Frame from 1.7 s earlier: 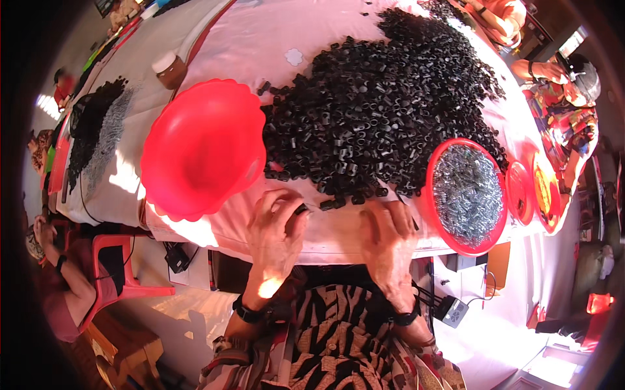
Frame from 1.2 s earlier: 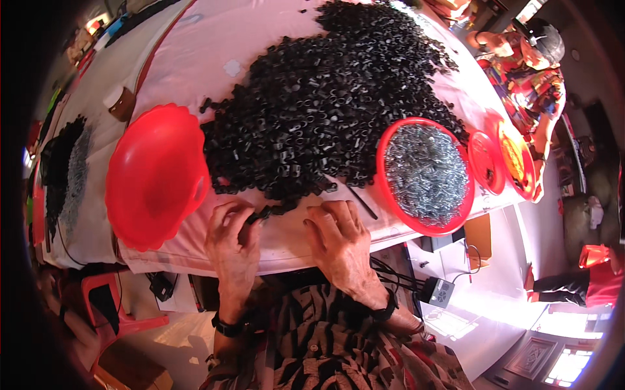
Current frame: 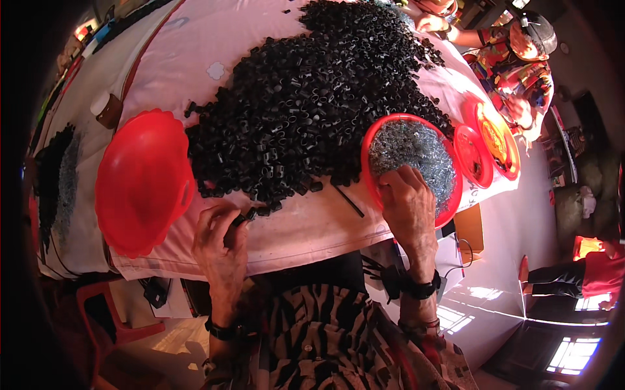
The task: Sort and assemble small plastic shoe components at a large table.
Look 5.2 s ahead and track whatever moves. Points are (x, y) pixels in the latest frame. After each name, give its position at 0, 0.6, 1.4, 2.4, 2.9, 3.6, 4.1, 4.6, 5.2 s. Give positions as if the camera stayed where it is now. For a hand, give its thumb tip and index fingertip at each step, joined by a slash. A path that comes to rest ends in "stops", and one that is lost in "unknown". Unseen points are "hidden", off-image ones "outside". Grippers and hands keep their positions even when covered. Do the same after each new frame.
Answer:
black plastic cord-lock shell: (239, 219) (236, 221) (276, 223) (277, 230) (244, 235) (256, 238) (241, 236) (256, 231) (253, 223)
small metal spring: hidden (396, 174) (299, 215) (281, 227) hidden hidden hidden hidden hidden
left hand: (243, 226)/(237, 212) (237, 228)/(234, 211) (269, 228)/(270, 213) (272, 237)/(268, 229) (245, 244)/(243, 226) (255, 244)/(254, 229) (238, 243)/(236, 228) (254, 238)/(253, 225) (250, 228)/(252, 214)
right hand: (388, 189)/(385, 184) (403, 183)/(399, 174) (309, 225)/(308, 215) (288, 233)/(287, 226) (300, 227)/(296, 218) (328, 210)/(323, 203) (259, 225)/(263, 206) (277, 214)/(278, 201) (311, 214)/(307, 202)

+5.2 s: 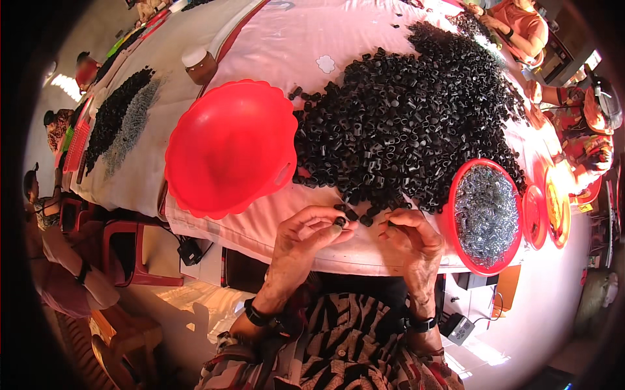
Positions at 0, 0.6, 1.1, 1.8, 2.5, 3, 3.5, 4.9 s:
black plastic cord-lock shell: (340, 222) (347, 220) (357, 223) (361, 226) (358, 225) (361, 223) (362, 219) (356, 220)
small black plastic plunger: (390, 224) (391, 225) (374, 223) (367, 224) (362, 223) (364, 222) hidden hidden
left hand: (335, 226)/(341, 214) (343, 225)/(348, 212) (351, 233)/(354, 217) (355, 237)/(358, 222) (354, 235)/(357, 219) (355, 232)/(358, 220) (354, 225)/(356, 217) (338, 212)/(349, 212)
right hand: (395, 230)/(395, 218) (394, 235)/(398, 221) (379, 234)/(378, 216) (370, 233)/(374, 219) (366, 231)/(369, 219) (368, 230)/(367, 219) (351, 235)/(365, 213) (349, 227)/(362, 211)

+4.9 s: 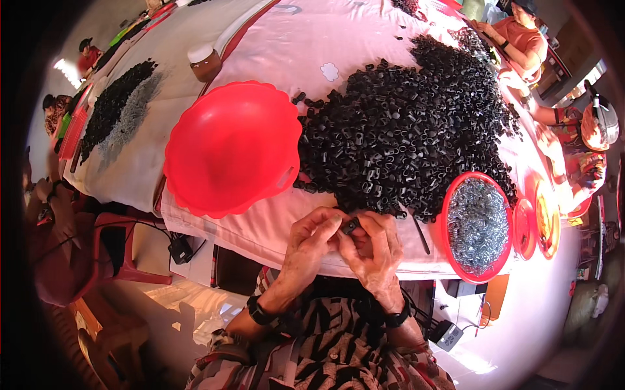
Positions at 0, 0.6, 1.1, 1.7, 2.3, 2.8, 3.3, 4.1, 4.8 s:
black plastic cord-lock shell: (350, 226) (359, 235) (256, 171) (221, 144) stops
left hand: (335, 217)/(345, 218) (351, 242)/(354, 230) (255, 175)/(243, 159) (243, 220)/(249, 198) (269, 240)/(275, 225) (332, 228)/(343, 219) (288, 190)/(297, 182) (307, 216)/(315, 213) (312, 215)/(318, 210)
right hand: (345, 233)/(358, 217) (363, 250)/(384, 231) (395, 234)/(404, 227) (393, 235)/(396, 231) (386, 239)/(391, 230) (332, 305)/(332, 301) (331, 287)/(326, 267) (356, 296)/(357, 292) (341, 298)/(343, 292)

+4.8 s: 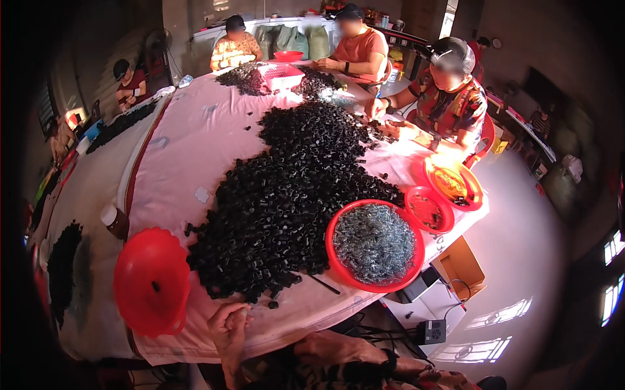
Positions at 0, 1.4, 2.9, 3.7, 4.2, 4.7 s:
left hand: (241, 311)/(243, 305) (247, 310)/(250, 305) (279, 313)/(273, 305) (277, 313)/(274, 306) (276, 311)/(272, 305) (285, 307)/(283, 297)
right hand: (307, 360)/(306, 355) outside (291, 295)/(283, 287) (295, 291)/(291, 286) (295, 292)/(295, 289) (300, 291)/(293, 283)

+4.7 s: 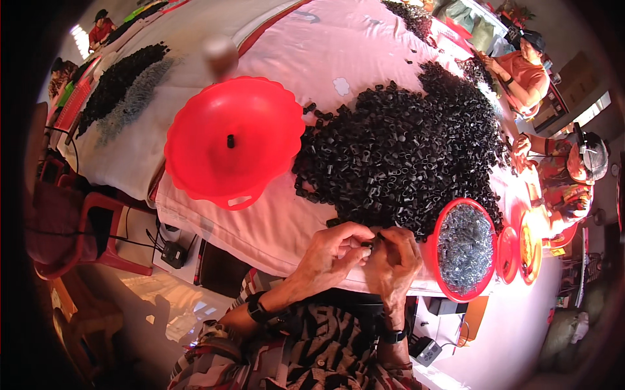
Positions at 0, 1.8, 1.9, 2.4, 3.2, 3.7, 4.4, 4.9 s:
black plastic cord-lock shell: (367, 244) (335, 227) (339, 228) (339, 230) (339, 230) (342, 230) (343, 230) (363, 248)
left hand: (365, 251)/(371, 240) (329, 233)/(335, 219) (330, 235)/(335, 221) (331, 236)/(338, 222) (332, 236)/(339, 222) (335, 237)/(341, 222) (338, 236)/(343, 224) (356, 259)/(361, 243)
right hand: (383, 242)/(385, 231) (389, 250)/(392, 247) (431, 254)/(433, 250) (441, 249)/(439, 244) (441, 255)/(442, 248) (413, 260)/(416, 247) (417, 260)/(417, 253) (374, 253)/(377, 245)

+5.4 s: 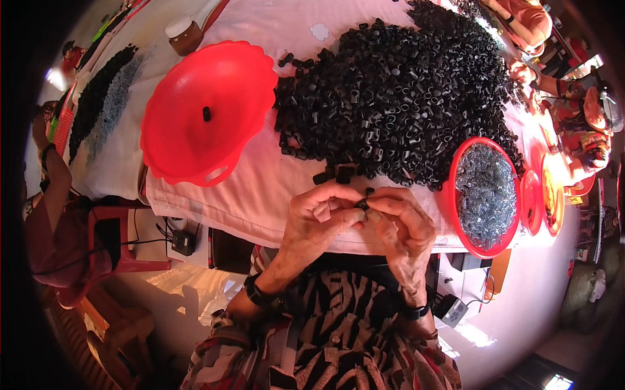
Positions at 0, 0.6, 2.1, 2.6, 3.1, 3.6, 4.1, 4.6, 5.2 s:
black plastic cord-lock shell: (361, 206) (357, 194) (358, 198) (361, 202) (363, 207) (364, 204) (365, 199) (362, 200) (359, 199)
small black plastic plunger: (369, 191) (369, 191) hidden (380, 199) (373, 199) (370, 199) hidden hidden hidden
left hand: (358, 216)/(361, 196) (354, 205)/(356, 183) (353, 206)/(357, 189) (357, 212)/(361, 195) (360, 217)/(364, 198) (358, 213)/(363, 200) (357, 204)/(359, 197) (357, 204)/(359, 200) (350, 201)/(353, 197)
right hand: (372, 215)/(372, 202) (394, 215)/(402, 208) (376, 205)/(377, 196) (385, 209)/(387, 199) (378, 208)/(382, 198) (375, 208)/(379, 196) (358, 213)/(371, 189) stops

